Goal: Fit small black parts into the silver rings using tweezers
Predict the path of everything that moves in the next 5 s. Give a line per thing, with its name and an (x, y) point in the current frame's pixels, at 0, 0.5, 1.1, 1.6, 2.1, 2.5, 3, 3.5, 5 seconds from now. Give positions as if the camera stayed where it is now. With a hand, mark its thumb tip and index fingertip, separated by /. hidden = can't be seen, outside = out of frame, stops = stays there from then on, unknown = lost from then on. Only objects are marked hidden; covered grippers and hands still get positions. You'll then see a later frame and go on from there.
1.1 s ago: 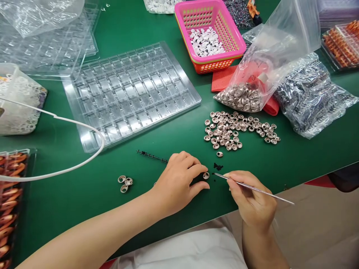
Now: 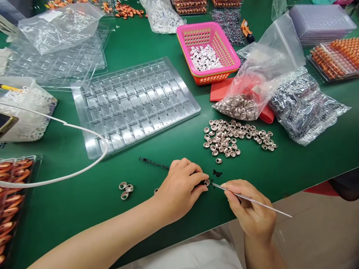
metal tweezers: (252, 200) (244, 197) (241, 204) (240, 204) (240, 204) (239, 203) (237, 203) (248, 200) (251, 194)
right hand: (227, 193)/(226, 190) (222, 191)/(220, 187) (220, 193)/(217, 188) (219, 192)/(217, 187) (219, 192)/(216, 187) (218, 192)/(216, 188) (217, 192)/(216, 188) (224, 190)/(225, 186) (228, 188)/(230, 184)

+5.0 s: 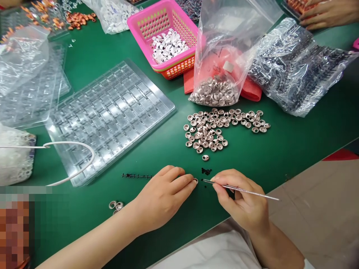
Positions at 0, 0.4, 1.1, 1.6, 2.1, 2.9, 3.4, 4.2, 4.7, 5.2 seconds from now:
metal tweezers: (241, 190) (240, 190) (241, 190) (241, 189) (240, 187) (240, 187) (240, 188) (240, 185) (245, 185) (257, 178)
left hand: (190, 189)/(198, 185) (189, 191)/(198, 185) (190, 194)/(198, 184) (190, 194)/(199, 185) (192, 190)/(198, 186) (191, 193)/(198, 184) (190, 194)/(199, 184) (192, 188)/(199, 185) (192, 186)/(197, 182) (188, 188)/(214, 187)
right hand: (218, 186)/(215, 183) (218, 186)/(215, 184) (217, 187)/(215, 183) (217, 187)/(214, 183) (218, 186)/(215, 183) (217, 185)/(214, 183) (217, 187)/(214, 182) (217, 184)/(215, 183) (220, 184)/(219, 181) (238, 174)/(237, 172)

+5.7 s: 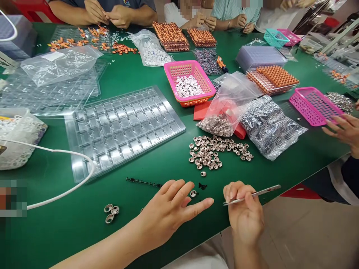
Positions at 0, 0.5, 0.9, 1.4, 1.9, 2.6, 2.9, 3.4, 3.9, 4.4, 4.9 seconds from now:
metal tweezers: (252, 195) (237, 205) (235, 209) (232, 213) (232, 217) (227, 215) (224, 211) (218, 209) (215, 209) (218, 209) (231, 218)
left hand: (186, 200)/(213, 201) (187, 203)/(215, 215) (188, 208)/(215, 222) (188, 210)/(212, 225) (188, 212)/(212, 231) (187, 212)/(214, 230) (187, 214)/(215, 230) (188, 224)/(214, 236) (188, 221)/(216, 237) (187, 216)/(217, 238) (189, 234)/(210, 232)
right hand: (247, 192)/(239, 201) (221, 212)/(220, 208) (217, 219)/(218, 219) (215, 223)/(217, 224) (214, 228)/(217, 229) (215, 227)/(214, 226) (212, 222)/(216, 227) (217, 229)/(214, 229) (218, 232)/(215, 231) (215, 230)/(217, 231) (215, 230)/(212, 220)

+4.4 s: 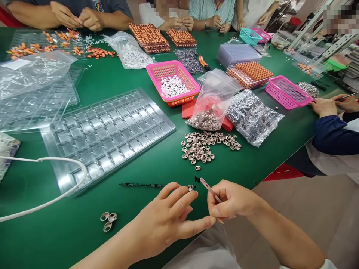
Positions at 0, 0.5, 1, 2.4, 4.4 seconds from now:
metal tweezers: (214, 195) (225, 199) (187, 188) (184, 176) (183, 174)
left hand: (186, 207)/(215, 220) (189, 221)/(207, 214) (164, 191)/(174, 196) (166, 182)/(169, 189) unknown
right hand: (213, 214)/(215, 215) (212, 213)/(209, 205) (178, 193)/(168, 189) (174, 181)/(173, 182) (166, 189)/(175, 184)

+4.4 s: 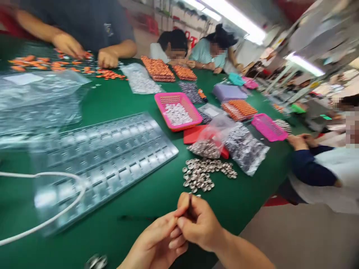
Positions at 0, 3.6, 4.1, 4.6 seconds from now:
metal tweezers: (189, 208) hidden hidden (198, 199)

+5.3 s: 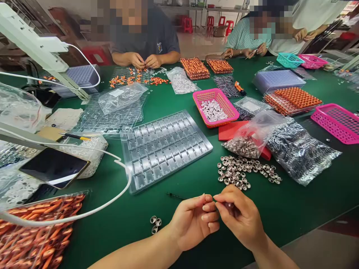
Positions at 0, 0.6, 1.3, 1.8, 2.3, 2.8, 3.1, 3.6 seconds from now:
left hand: (207, 196)/(208, 202) (208, 198)/(213, 203) (212, 203)/(213, 207) (213, 207)/(213, 210) (214, 208)/(215, 211) (215, 210)/(216, 212) (214, 209)/(215, 212) (214, 205)/(213, 212)
right hand: (221, 205)/(216, 202) (218, 205)/(211, 200) (216, 202)/(215, 208) (214, 203)/(217, 209) stops

